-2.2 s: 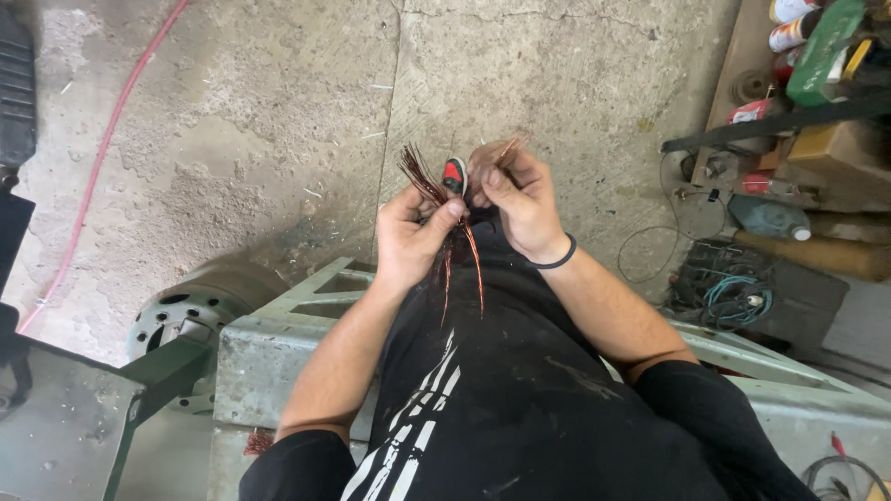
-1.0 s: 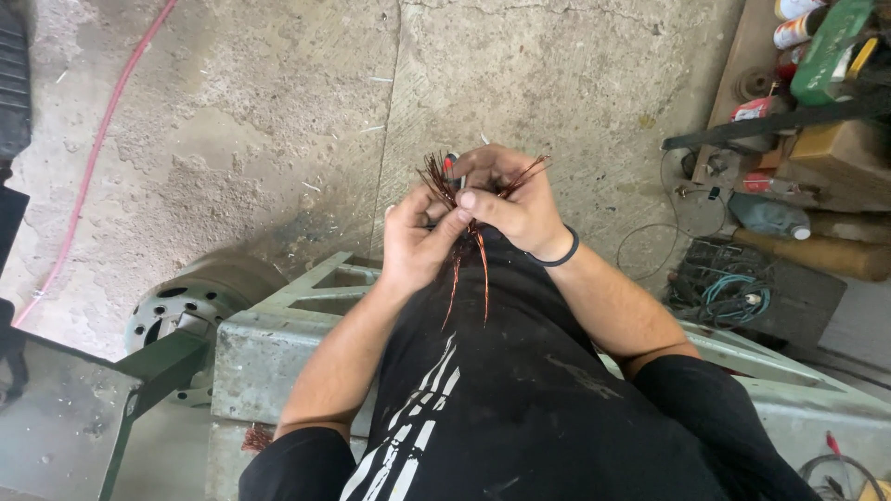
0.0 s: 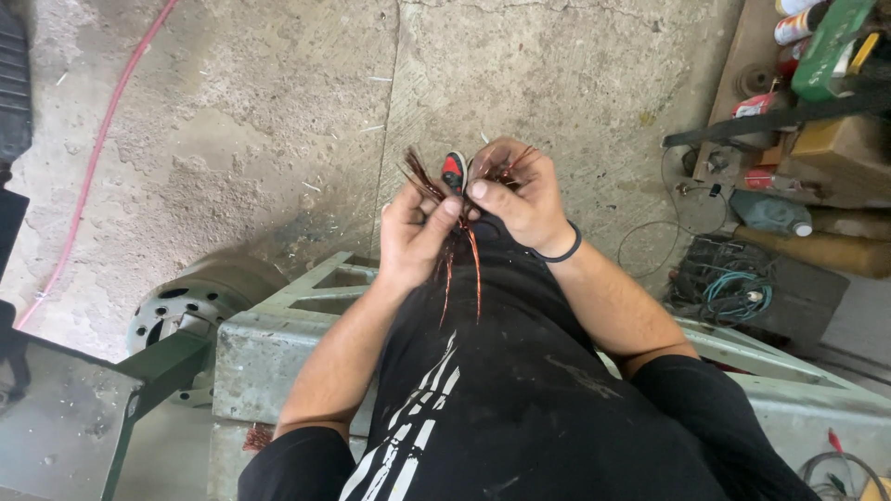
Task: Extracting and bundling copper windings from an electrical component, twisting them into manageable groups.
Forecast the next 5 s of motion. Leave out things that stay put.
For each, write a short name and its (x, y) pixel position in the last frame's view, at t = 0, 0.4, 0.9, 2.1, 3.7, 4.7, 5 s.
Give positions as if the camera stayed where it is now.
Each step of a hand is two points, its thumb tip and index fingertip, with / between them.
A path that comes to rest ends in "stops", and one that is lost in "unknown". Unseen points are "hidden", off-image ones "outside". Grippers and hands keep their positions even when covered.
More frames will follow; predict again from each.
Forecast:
bundle of copper wire windings: (457, 220) (442, 217) (444, 225) (428, 216) (434, 209) (461, 244) (479, 251)
left hand: (455, 203)/(456, 195) (450, 206)/(453, 195) (483, 217)/(481, 206) (471, 237)/(479, 234) (469, 214)/(471, 216) (470, 232)/(457, 229) (487, 237)/(473, 232)
right hand: (466, 185)/(469, 180) (497, 182)/(507, 160) (498, 205)/(506, 204) (505, 253)/(504, 268) (539, 226)/(541, 282) (549, 235)/(522, 235) (488, 216)/(492, 218)

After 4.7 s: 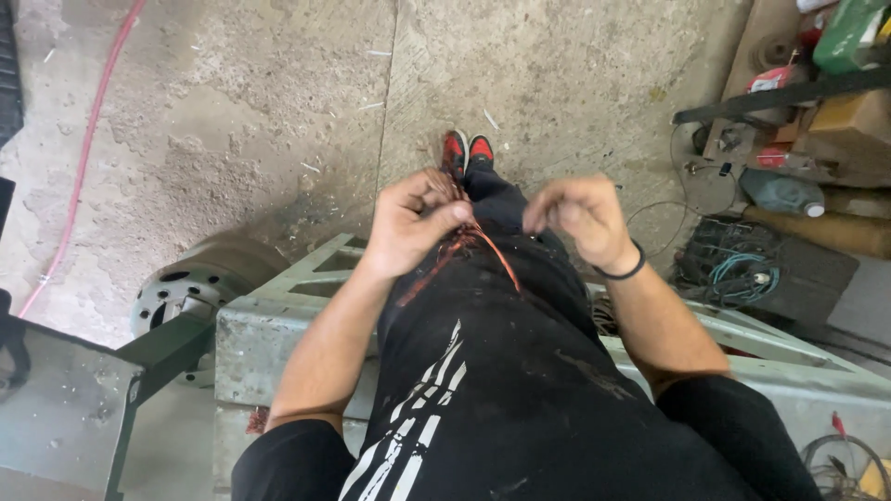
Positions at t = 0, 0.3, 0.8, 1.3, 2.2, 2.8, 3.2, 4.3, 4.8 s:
bundle of copper wire windings: (459, 227) (478, 234) (477, 234) (468, 228) (467, 227) (465, 225) (464, 223) (471, 227) (472, 228)
left hand: (469, 215)/(456, 211) (486, 219)/(472, 215) (485, 220)/(484, 212) (470, 210)/(470, 209) (465, 208)/(462, 205) (462, 202)/(458, 199) (461, 204)/(455, 198) (467, 207)/(466, 197) (459, 203)/(460, 186)
right hand: (552, 218)/(524, 217) (487, 197)/(492, 200) (491, 201)/(499, 203) (486, 201)/(498, 200) (476, 196)/(483, 190) (477, 188)/(476, 170) (475, 188)/(476, 172) (467, 195)/(468, 183) (471, 186)/(474, 179)

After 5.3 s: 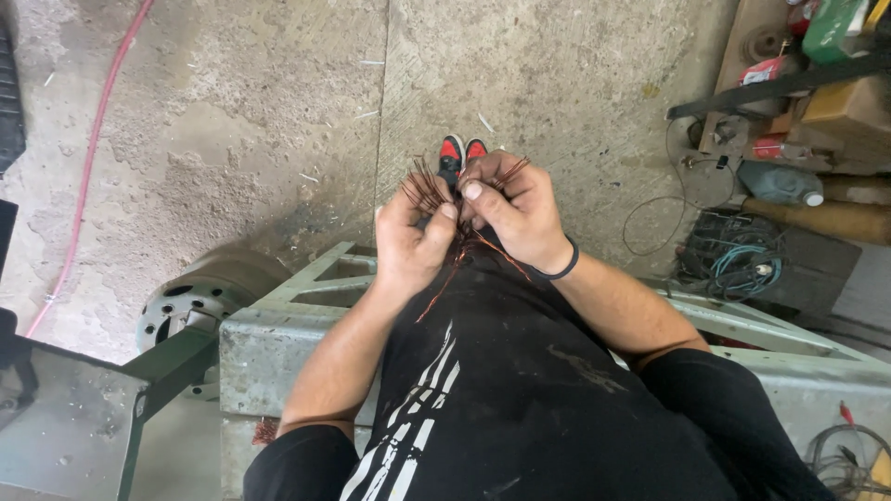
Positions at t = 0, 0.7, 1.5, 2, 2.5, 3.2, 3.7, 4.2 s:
bundle of copper wire windings: (459, 230) (459, 229) (453, 227) (451, 235) (453, 231) (425, 205) (430, 209) (437, 208)
left hand: (445, 205)/(447, 198) (444, 201)/(447, 196) (441, 196)/(445, 192) (461, 218)/(459, 195) (483, 212)/(488, 199) (467, 217)/(470, 212) (470, 225)/(479, 220) (479, 216)/(486, 214)
right hand: (466, 188)/(465, 187) (478, 185)/(471, 183) (470, 190)/(473, 183) (487, 202)/(493, 191) (492, 197)/(491, 202) (477, 239)/(490, 214) (508, 243)/(512, 232) (524, 242)/(532, 222)

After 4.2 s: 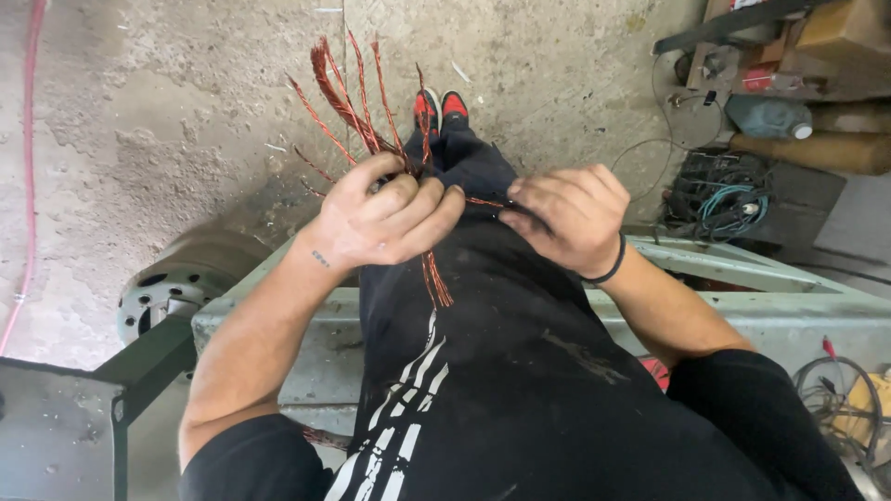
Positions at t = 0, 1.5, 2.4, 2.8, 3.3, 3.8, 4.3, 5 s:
bundle of copper wire windings: (401, 186) (395, 185) (444, 227) (445, 226) (446, 225) (444, 221) (441, 218) (448, 222)
left hand: (448, 194)/(457, 190) (386, 151)/(395, 162) (454, 206)/(448, 194) (451, 206)/(446, 199) (449, 207)/(446, 196) (453, 206)/(446, 194) (433, 188)/(435, 186) (448, 195)/(443, 207)
right hand: (503, 217)/(510, 192) (485, 200)/(482, 215) (453, 181)/(456, 178) (448, 185)/(472, 190) (450, 184)/(460, 181) (466, 190)/(448, 157) (473, 176)/(462, 171) (446, 176)/(449, 171)

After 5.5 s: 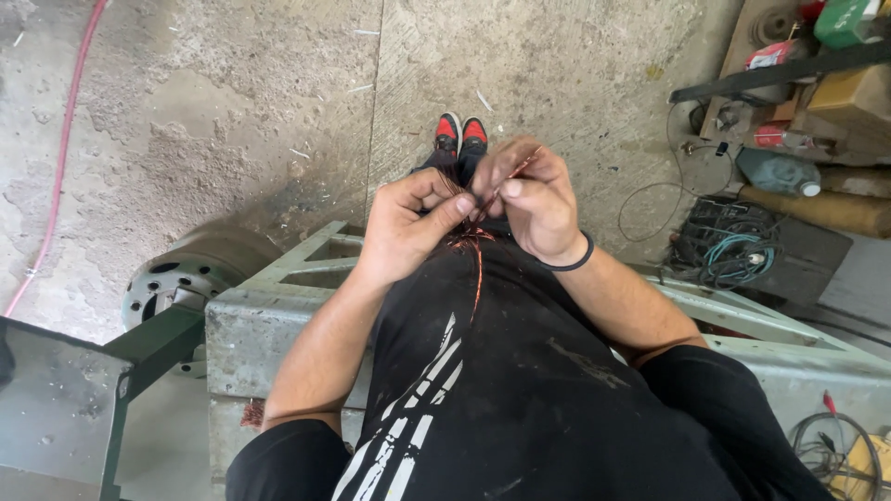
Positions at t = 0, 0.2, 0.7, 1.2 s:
left hand: (469, 201)/(467, 209) (474, 206)/(467, 213) (477, 202)/(473, 211) (465, 202)/(477, 151)
right hand: (501, 183)/(492, 175) (492, 186)/(485, 168) (488, 181)/(489, 178) (540, 208)/(534, 198)

